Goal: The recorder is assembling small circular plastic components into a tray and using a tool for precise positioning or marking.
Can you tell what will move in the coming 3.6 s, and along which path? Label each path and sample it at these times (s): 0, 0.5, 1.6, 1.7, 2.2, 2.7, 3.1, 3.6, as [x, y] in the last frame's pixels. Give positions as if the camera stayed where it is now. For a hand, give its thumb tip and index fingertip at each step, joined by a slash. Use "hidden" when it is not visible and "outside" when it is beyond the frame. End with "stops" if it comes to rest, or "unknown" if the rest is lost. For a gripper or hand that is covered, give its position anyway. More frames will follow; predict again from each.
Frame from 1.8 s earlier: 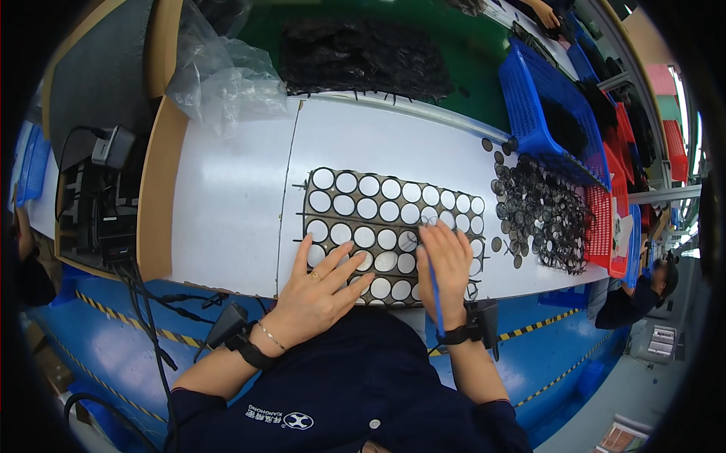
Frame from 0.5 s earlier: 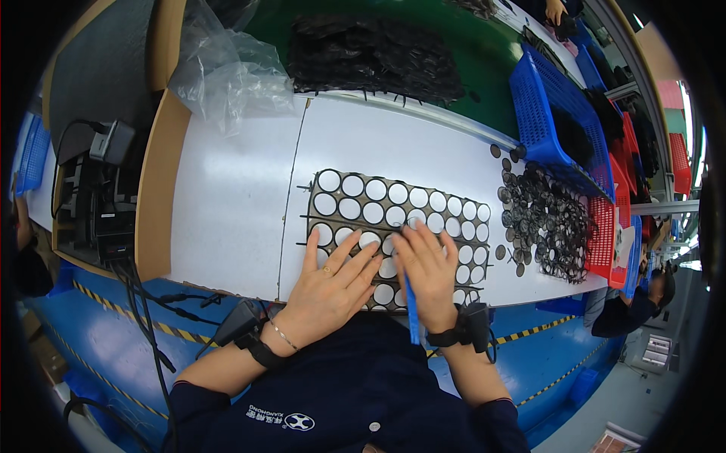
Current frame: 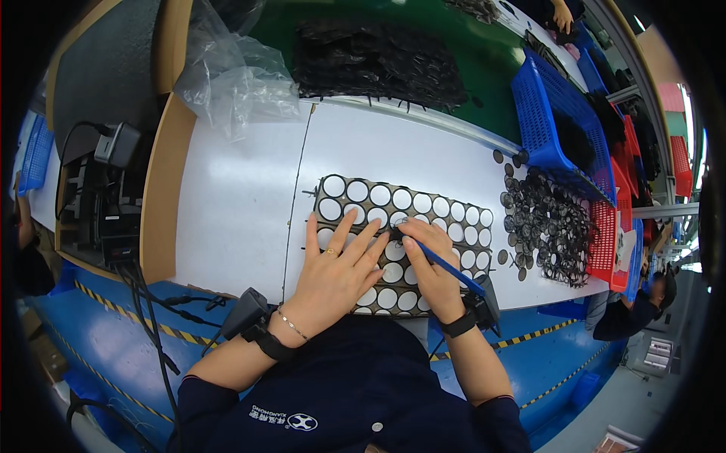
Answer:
blue tweezers: [444, 264] [440, 264] [447, 240] [447, 240] [413, 259] [623, 168] [598, 156] [597, 157]
bunch of thin black rings: [396, 233] [394, 233] [399, 212] [399, 212] [510, 166] [589, 133] hidden hidden
left hand: [376, 272]/[383, 239] [376, 274]/[383, 239] [365, 266]/[365, 225] unknown
right hand: [406, 243]/[401, 228] [402, 244]/[399, 229] [408, 220]/[405, 206] [408, 220]/[404, 207] [406, 216]/[407, 196] [598, 139]/[589, 128] [575, 137]/[567, 135] [576, 137]/[568, 135]

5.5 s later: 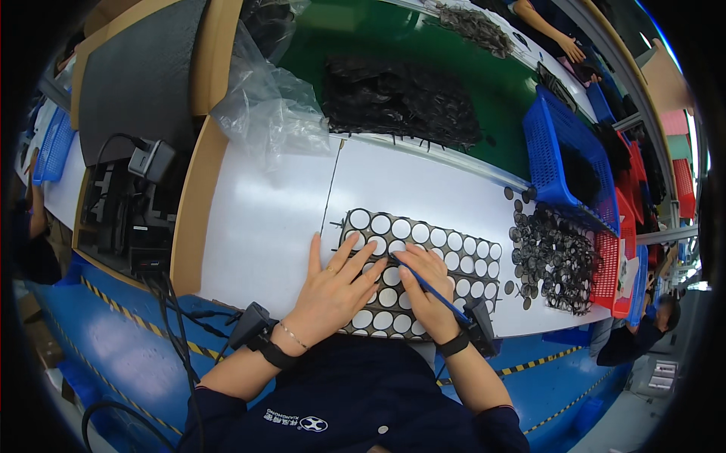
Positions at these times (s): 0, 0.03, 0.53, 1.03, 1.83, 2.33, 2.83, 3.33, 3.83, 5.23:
blue tweezers: [432, 291] [432, 291] [429, 291] [437, 309] [402, 337] [427, 333] [414, 345] [426, 327] [415, 327] [423, 302]
bunch of thin black rings: hidden hidden hidden [394, 276] [388, 294] [384, 304] [381, 301] [378, 297] [365, 304] [400, 246]
right hand: [401, 270]/[398, 254] [400, 270]/[397, 254] [394, 273]/[392, 255] [408, 287]/[405, 270] [393, 293]/[390, 274] [393, 314]/[389, 300] [386, 319]/[383, 303] [388, 307]/[384, 292] [373, 314]/[369, 301] [406, 263]/[403, 243]

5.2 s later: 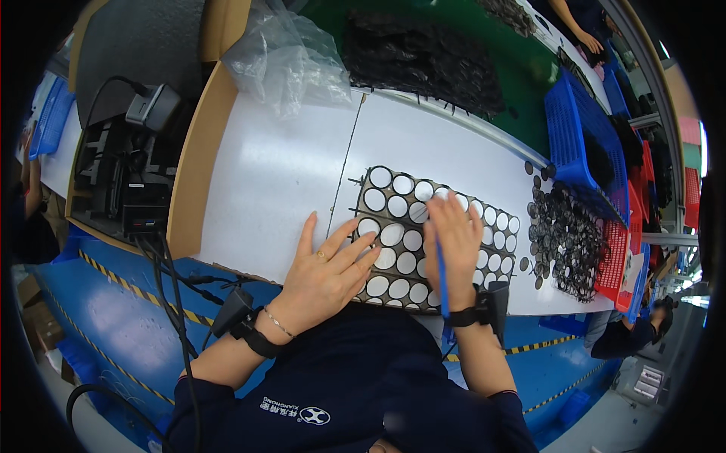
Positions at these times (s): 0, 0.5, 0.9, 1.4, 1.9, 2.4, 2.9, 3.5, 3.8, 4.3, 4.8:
blue tweezers: [441, 273] [446, 249] [424, 268] [453, 227] [448, 229] [416, 249] [445, 216] [434, 220] [453, 196] [429, 240] [402, 256]
bunch of thin black rings: [421, 212] [394, 221] [396, 212] [399, 199] [398, 200] [395, 194] [392, 188] [379, 191] [438, 141] [375, 215] [378, 196]
left hand: [364, 274]/[374, 253] [375, 254]/[380, 221] [375, 254]/[381, 221] [382, 235]/[387, 202] [382, 236]/[387, 203] [381, 236]/[386, 202] [363, 231]/[368, 198] [363, 231]/[367, 198] [363, 230]/[368, 197] [356, 250]/[362, 216] [355, 251]/[361, 216]
right hand: [425, 230]/[424, 209] [402, 232]/[398, 217] [411, 219]/[407, 200] [412, 208]/[406, 195] [408, 209]/[403, 196] [411, 203]/[408, 180] [405, 194]/[399, 181] [384, 202]/[379, 188] [431, 162]/[429, 141] [385, 223]/[379, 209] [396, 205]/[394, 183]

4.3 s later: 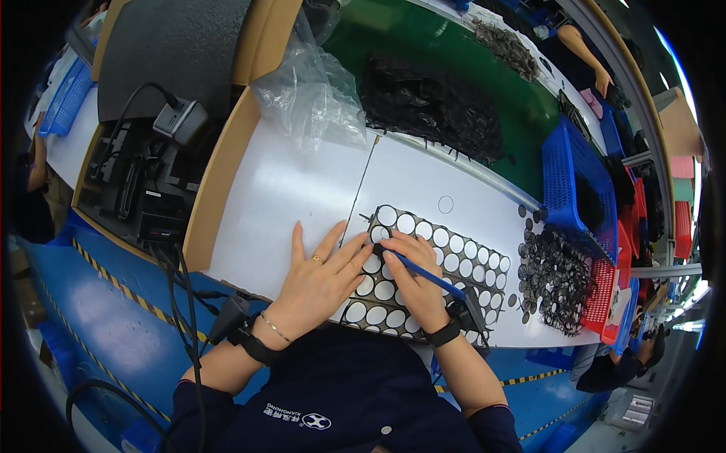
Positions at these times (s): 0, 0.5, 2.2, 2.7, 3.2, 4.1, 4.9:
blue tweezers: [427, 275] [401, 288] [416, 321] [414, 324] [473, 278] [591, 234] [597, 216]
bunch of thin black rings: [379, 249] [383, 232] [367, 297] [364, 300] [447, 233] [565, 204] hidden
left hand: [357, 280]/[366, 249] [357, 281]/[365, 249] [338, 311]/[353, 299] [338, 311]/[351, 301] [341, 307]/[351, 299] [341, 288]/[346, 277] [338, 284]/[346, 271]
right hand: [387, 257]/[383, 244] [398, 241]/[398, 221] [376, 304]/[373, 291] [371, 309]/[368, 297] [449, 248]/[451, 229] [569, 205]/[566, 196] [585, 195]/[583, 192]

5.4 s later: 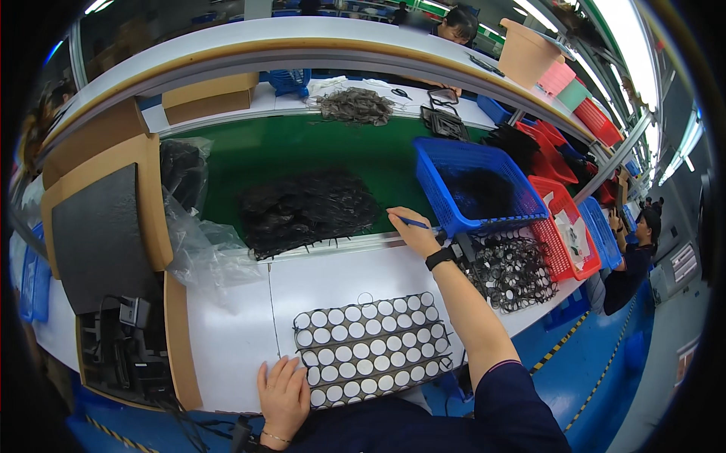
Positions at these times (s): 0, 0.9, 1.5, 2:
blue tweezers: [411, 222] [405, 212] [496, 187] [404, 301]
right hand: [390, 216]/[390, 210] [385, 206]/[385, 204] [475, 184]/[474, 183] [374, 296]/[370, 288]

